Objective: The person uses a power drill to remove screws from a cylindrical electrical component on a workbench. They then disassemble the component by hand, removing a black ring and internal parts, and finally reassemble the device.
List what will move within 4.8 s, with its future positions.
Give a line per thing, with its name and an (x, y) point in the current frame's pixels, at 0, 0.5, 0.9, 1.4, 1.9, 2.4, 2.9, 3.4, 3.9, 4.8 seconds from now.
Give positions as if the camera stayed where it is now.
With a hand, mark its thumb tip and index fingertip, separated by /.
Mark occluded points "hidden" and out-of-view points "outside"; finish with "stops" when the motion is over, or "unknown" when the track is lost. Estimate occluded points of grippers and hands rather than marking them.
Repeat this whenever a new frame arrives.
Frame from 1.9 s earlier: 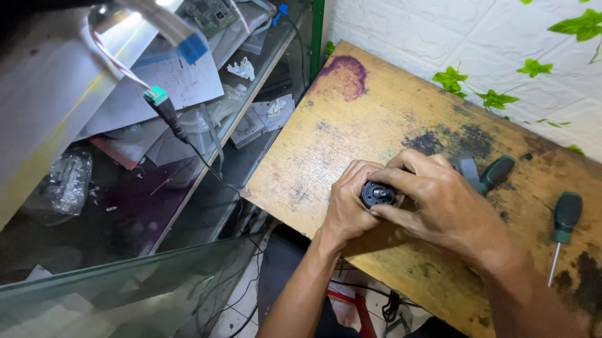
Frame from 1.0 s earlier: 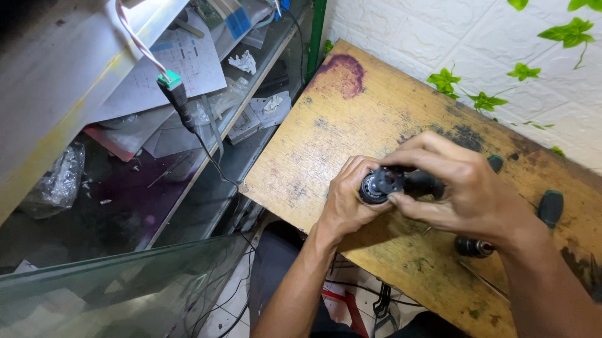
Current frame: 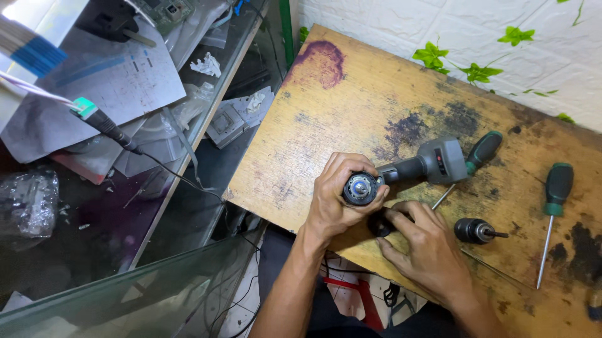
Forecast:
gray and black cordless drill: (403, 172) (368, 189) (366, 190) (364, 190) (363, 194) (362, 180) (378, 178) (377, 176) (367, 178) (365, 177)
left hand: (387, 187)/(373, 173) (380, 197)/(371, 175) (363, 206)/(369, 173) (378, 198)/(351, 155) (382, 201)/(357, 160) (355, 209)/(355, 143) (384, 190)/(380, 153) (385, 195)/(380, 157) (384, 189)/(375, 167) (385, 184)/(367, 158)
right hand: (380, 239)/(383, 216) (359, 214)/(358, 178) (357, 212)/(358, 170) (354, 210)/(349, 172) (354, 211)/(352, 185) (351, 199)/(342, 162) (367, 195)/(368, 157) (375, 209)/(381, 148) (368, 215)/(374, 170) (355, 197)/(358, 163)

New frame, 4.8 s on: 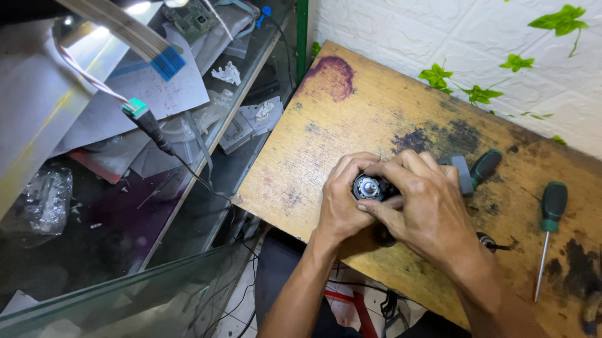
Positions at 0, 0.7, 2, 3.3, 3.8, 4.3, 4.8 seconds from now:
gray and black cordless drill: (376, 188) (410, 181) (413, 196) (400, 191) stops
black plastic ring: (383, 235) (383, 235) (393, 200) (362, 195) (354, 196) stops
left hand: (395, 195)/(379, 170) (393, 191)/(384, 179) (391, 190)/(382, 182) (384, 194)/(371, 183) (378, 196)/(374, 178) stops
right hand: (365, 206)/(369, 174) (379, 215)/(399, 185) (389, 218)/(408, 174) (370, 210)/(363, 175) (366, 209)/(356, 184) stops

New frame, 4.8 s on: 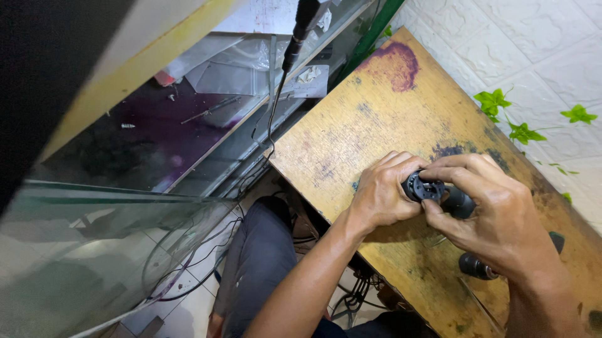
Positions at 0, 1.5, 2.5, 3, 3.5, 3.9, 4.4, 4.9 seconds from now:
gray and black cordless drill: (451, 198) (451, 197) (458, 196) (459, 195) (460, 196) (430, 189) (418, 187) (416, 187)
black plastic ring: (425, 186) (423, 187) (436, 184) (426, 249) (411, 244) stops
left hand: (421, 198)/(425, 179) (428, 199)/(425, 177) (435, 198)/(430, 176) (447, 196)/(432, 177) (447, 195)/(431, 178) (426, 197)/(430, 177) (431, 196)/(428, 176) (434, 197)/(429, 178)
right hand: (426, 201)/(422, 177) (429, 202)/(420, 176) (440, 201)/(428, 170) (418, 265)/(426, 238) (406, 258)/(414, 235) (428, 206)/(434, 176) (429, 192)/(423, 182) (426, 195)/(424, 183)

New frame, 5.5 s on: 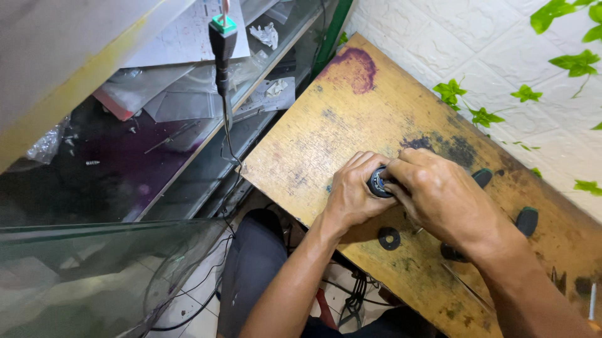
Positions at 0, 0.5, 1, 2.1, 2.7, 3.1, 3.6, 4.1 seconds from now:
gray and black cordless drill: (381, 183) (386, 182) (424, 190) (415, 188) (419, 192) (417, 193) stops
black plastic ring: (389, 238) (389, 238) (388, 238) (431, 207) (390, 182) stops
right hand: (384, 185)/(398, 187) (393, 187)/(381, 167) (384, 260)/(386, 240) (429, 221)/(435, 199) (392, 197)/(402, 164) (389, 199)/(398, 165) (392, 199)/(389, 168) (390, 199)/(390, 173)

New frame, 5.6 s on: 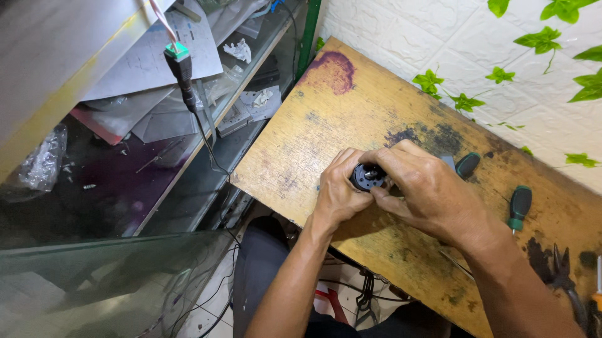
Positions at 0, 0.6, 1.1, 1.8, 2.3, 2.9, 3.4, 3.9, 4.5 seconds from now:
gray and black cordless drill: (390, 186) (382, 182) (363, 182) (360, 180) (362, 186) (395, 180) (352, 185) stops
left hand: (383, 183)/(378, 164) (379, 184)/(372, 170) (375, 188)/(374, 167) (382, 188)/(371, 165) (349, 167)/(364, 150) (370, 178)/(370, 164) (375, 179)/(369, 163) (373, 181)/(368, 165) (371, 182)/(368, 164)
right hand: (375, 191)/(363, 166) (370, 188)/(358, 162) (390, 187)/(356, 176) (383, 184)/(359, 180) (381, 190)/(354, 175) (377, 185)/(390, 158) (377, 174)/(370, 169) (371, 174)/(368, 173) (377, 184)/(369, 171)

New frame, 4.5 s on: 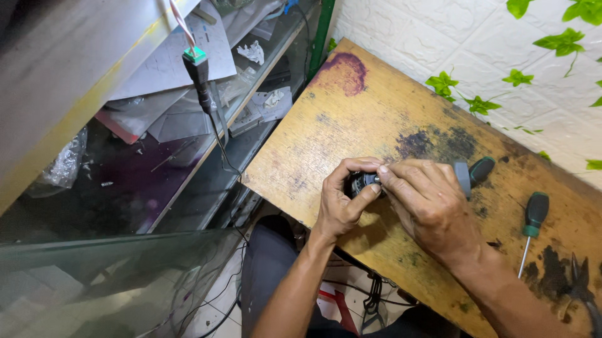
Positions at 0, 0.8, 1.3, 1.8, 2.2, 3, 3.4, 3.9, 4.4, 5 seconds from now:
gray and black cordless drill: (357, 186) (359, 187) (402, 194) (411, 194) (413, 198) (420, 201) (417, 204) (470, 200) (445, 194) (448, 193)
black plastic ring: (370, 181) (372, 183) (377, 184) (379, 183) (387, 187) (386, 196) (386, 196) (387, 193) (386, 198) (383, 198)
left hand: (381, 185)/(378, 167) (373, 175)/(373, 172) (376, 176)/(373, 172) (374, 178)/(378, 170) (374, 180)/(383, 179) (380, 196)/(382, 189) (380, 194)/(382, 188) (377, 188)/(381, 181) (377, 195)/(378, 191) (379, 203)/(381, 190)
right hand: (387, 187)/(380, 174) (386, 192)/(381, 182) (388, 191)/(382, 176) (386, 191)/(385, 184) (390, 194)/(392, 179) (390, 200)/(391, 185) (390, 204)/(392, 185) (387, 210)/(401, 197) (385, 217)/(396, 200) (390, 217)/(391, 194)

